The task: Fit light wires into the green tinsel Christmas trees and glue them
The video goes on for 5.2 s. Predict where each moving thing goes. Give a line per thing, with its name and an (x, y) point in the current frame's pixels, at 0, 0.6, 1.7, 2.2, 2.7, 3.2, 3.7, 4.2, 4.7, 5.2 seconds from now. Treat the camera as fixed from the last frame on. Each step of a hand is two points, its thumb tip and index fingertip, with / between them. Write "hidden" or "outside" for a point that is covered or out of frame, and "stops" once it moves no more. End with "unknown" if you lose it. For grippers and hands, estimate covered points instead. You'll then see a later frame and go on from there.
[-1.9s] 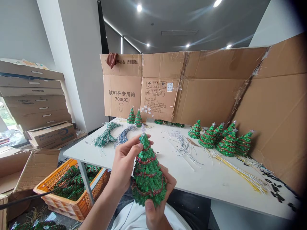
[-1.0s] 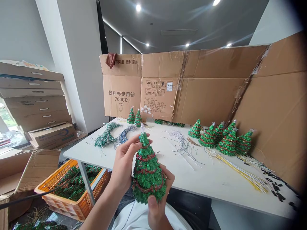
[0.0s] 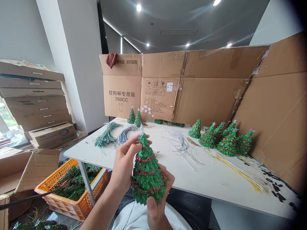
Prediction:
green Christmas tree with red garland and clear star: (147, 171) (147, 171) (147, 171) (147, 171) (147, 170) (149, 161) (151, 170) (160, 170) (164, 164) (147, 165)
left hand: (143, 142)/(146, 134) (143, 142)/(146, 134) (143, 142)/(146, 134) (143, 142)/(146, 134) (141, 141)/(146, 133) (140, 135)/(139, 125) (155, 147)/(154, 141) (164, 154)/(164, 146) (166, 159)/(165, 147) (152, 154)/(150, 146)
right hand: (152, 194)/(160, 167) (151, 196)/(160, 168) (152, 195)/(161, 167) (152, 193)/(161, 168) (152, 194)/(162, 167) (145, 181)/(161, 160) (158, 186)/(162, 155) (157, 182)/(160, 156) (159, 175)/(165, 154) (174, 134)/(169, 137)

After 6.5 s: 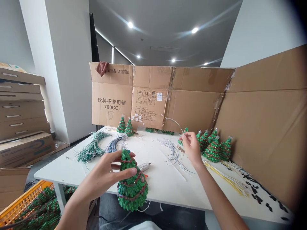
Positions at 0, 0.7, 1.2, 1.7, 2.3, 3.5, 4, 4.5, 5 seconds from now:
green Christmas tree with red garland and clear star: (131, 183) (156, 211) (158, 220) stops
green and white light wire: (178, 125) (195, 154) (198, 153) (190, 166) (197, 170) (201, 177) (208, 176) (208, 177) (217, 183)
left hand: (136, 168)/(135, 157) (168, 203)/(165, 184) (172, 222)/(170, 196) (170, 211)/(168, 190) (171, 213)/(168, 191) (171, 214)/(167, 194) (169, 213)/(168, 188) (170, 216)/(171, 188) (171, 217)/(171, 188)
right hand: (181, 134)/(182, 136) (176, 163)/(173, 169) (187, 161)/(184, 162) (176, 169)/(171, 174) (173, 171)/(173, 178) (170, 176)/(168, 181) (177, 171)/(175, 174) (176, 170)/(175, 174) (176, 169)/(175, 171)

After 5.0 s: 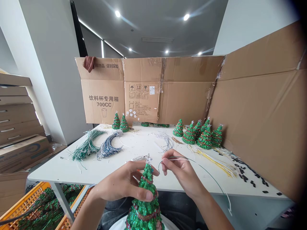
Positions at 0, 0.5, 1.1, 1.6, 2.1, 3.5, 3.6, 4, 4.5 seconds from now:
green and white light wire: (200, 166) (203, 171) (203, 171) (204, 172) (202, 170) (200, 172) (199, 172) (196, 182) (185, 188)
left hand: (155, 201)/(159, 175) (151, 201)/(159, 172) (150, 205)/(161, 170) (148, 205)/(159, 178) (150, 202)/(159, 178) (152, 202)/(162, 177) (152, 202)/(162, 178) (153, 202)/(163, 181) (152, 204)/(162, 180)
right hand: (163, 157)/(164, 160) (165, 158)/(166, 159) (164, 159)/(165, 160) (163, 159)/(164, 160) (163, 161)/(164, 162) (162, 162)/(162, 163) (161, 164)/(162, 164) (158, 168)/(156, 170) (159, 166)/(163, 172)

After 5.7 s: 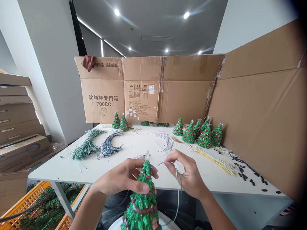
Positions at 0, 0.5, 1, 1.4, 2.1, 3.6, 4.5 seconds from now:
green Christmas tree with red garland and clear star: (142, 201) (149, 183) (152, 177) stops
green and white light wire: (178, 197) (179, 201) (168, 189) (166, 188) (164, 191) (165, 187) (163, 186)
left hand: (150, 192)/(157, 175) (159, 175)/(153, 168) (159, 169)/(150, 166) (158, 169)/(154, 165) (159, 170)/(151, 167) (159, 171)/(151, 167) (154, 162)/(153, 159)
right hand: (165, 161)/(167, 166) (164, 165)/(164, 168) (163, 162)/(159, 166) (161, 166)/(157, 169) (163, 163)/(159, 166) stops

